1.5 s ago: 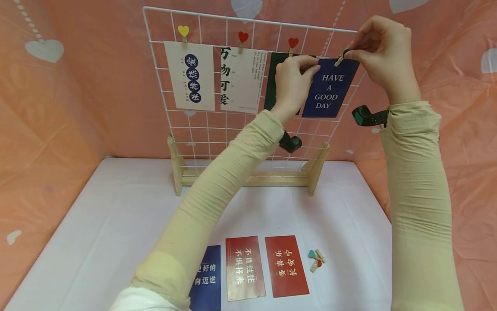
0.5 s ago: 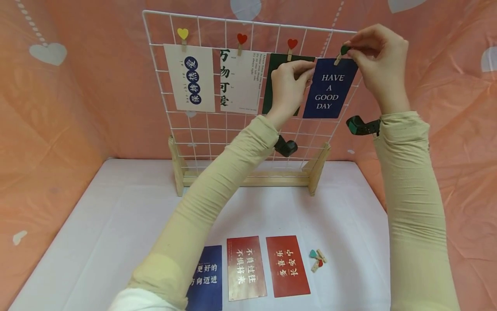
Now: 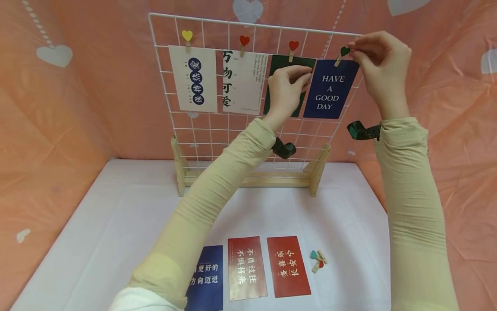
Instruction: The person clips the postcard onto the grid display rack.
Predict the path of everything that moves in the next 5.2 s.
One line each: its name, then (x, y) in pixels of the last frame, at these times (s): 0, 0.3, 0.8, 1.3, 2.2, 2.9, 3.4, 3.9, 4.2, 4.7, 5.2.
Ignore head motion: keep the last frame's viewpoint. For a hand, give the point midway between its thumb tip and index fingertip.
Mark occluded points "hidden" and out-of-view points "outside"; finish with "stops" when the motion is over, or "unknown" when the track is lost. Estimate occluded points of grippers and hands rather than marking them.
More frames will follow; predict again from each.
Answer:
left hand: (309, 71) (304, 77) (286, 100) (253, 122) (214, 156) (199, 181) (184, 196) (175, 217) (177, 221) (177, 228) (180, 236)
right hand: (351, 45) (353, 44) (347, 70) (336, 115) (331, 156) (320, 175) (313, 183) (314, 192) (317, 197) (320, 206) (319, 208)

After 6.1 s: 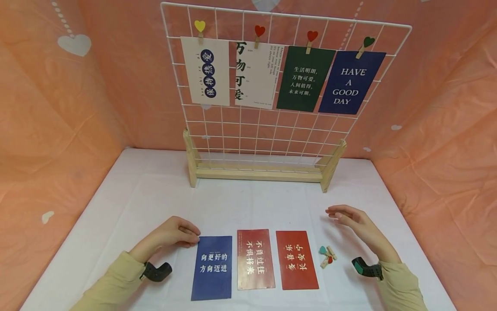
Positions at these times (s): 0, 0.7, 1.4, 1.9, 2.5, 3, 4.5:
blue postcard with Chinese text: (213, 267) (213, 267) (212, 262) (210, 252) (208, 237) (208, 234) (210, 222)
left hand: (197, 238) (198, 239) (197, 236) (193, 227) (189, 213) (190, 210) (190, 199)
right hand: (330, 213) (331, 218) (334, 221) (335, 226) (326, 231) (321, 241) (320, 249)

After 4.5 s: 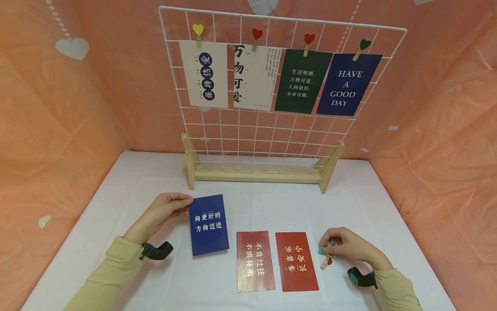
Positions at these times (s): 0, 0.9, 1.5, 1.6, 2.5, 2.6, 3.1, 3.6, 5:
blue postcard with Chinese text: (209, 225) (208, 224) (211, 219) (211, 219) (220, 214) (220, 213) (218, 207) (216, 194) (215, 163)
teal heart clothespin: (322, 251) (319, 243) (309, 221) (306, 217) (286, 200) (285, 199) (274, 193) (266, 181) (243, 156)
left hand: (189, 201) (187, 201) (189, 198) (189, 197) (197, 192) (197, 192) (195, 186) (193, 173) (191, 144)
right hand: (320, 250) (318, 240) (307, 218) (304, 215) (284, 197) (282, 197) (272, 191) (263, 178) (240, 153)

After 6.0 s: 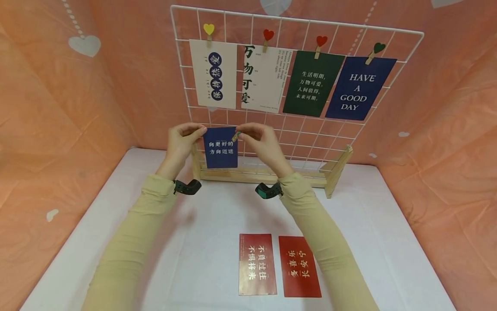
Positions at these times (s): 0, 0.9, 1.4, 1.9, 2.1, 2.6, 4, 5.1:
teal heart clothespin: (237, 136) (228, 124) (225, 123) (222, 122) stops
right hand: (236, 132) (226, 119) (223, 117) (220, 116) (219, 117) (218, 117) (223, 116) (237, 121)

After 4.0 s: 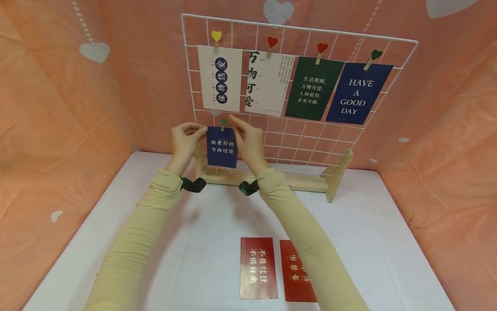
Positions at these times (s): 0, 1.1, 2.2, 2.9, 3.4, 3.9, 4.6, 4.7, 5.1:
left hand: (202, 127) (204, 129) (221, 141) (231, 166) (234, 181) (234, 194) (240, 216) (240, 217) (240, 222)
right hand: (227, 119) (240, 123) (264, 138) (281, 153) (293, 169) (304, 184) (324, 213) (327, 217) (337, 229)

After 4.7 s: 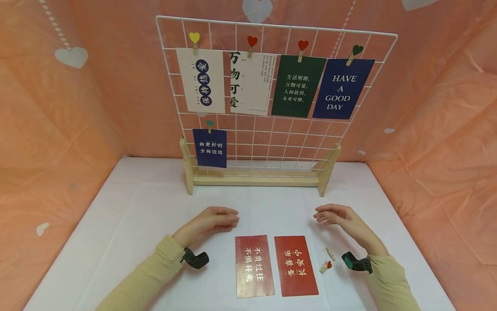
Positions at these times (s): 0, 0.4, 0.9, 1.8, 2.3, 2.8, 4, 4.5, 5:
red postcard reading 不负过往 不惧将来: (254, 265) (254, 265) (254, 265) (254, 265) (255, 264) (255, 265) (253, 258) (251, 250) (248, 247)
left hand: (232, 218) (232, 222) (232, 226) (233, 234) (233, 236) (234, 238) (232, 235) (231, 226) (231, 222)
right hand: (318, 213) (328, 224) (329, 236) (330, 246) (327, 249) stops

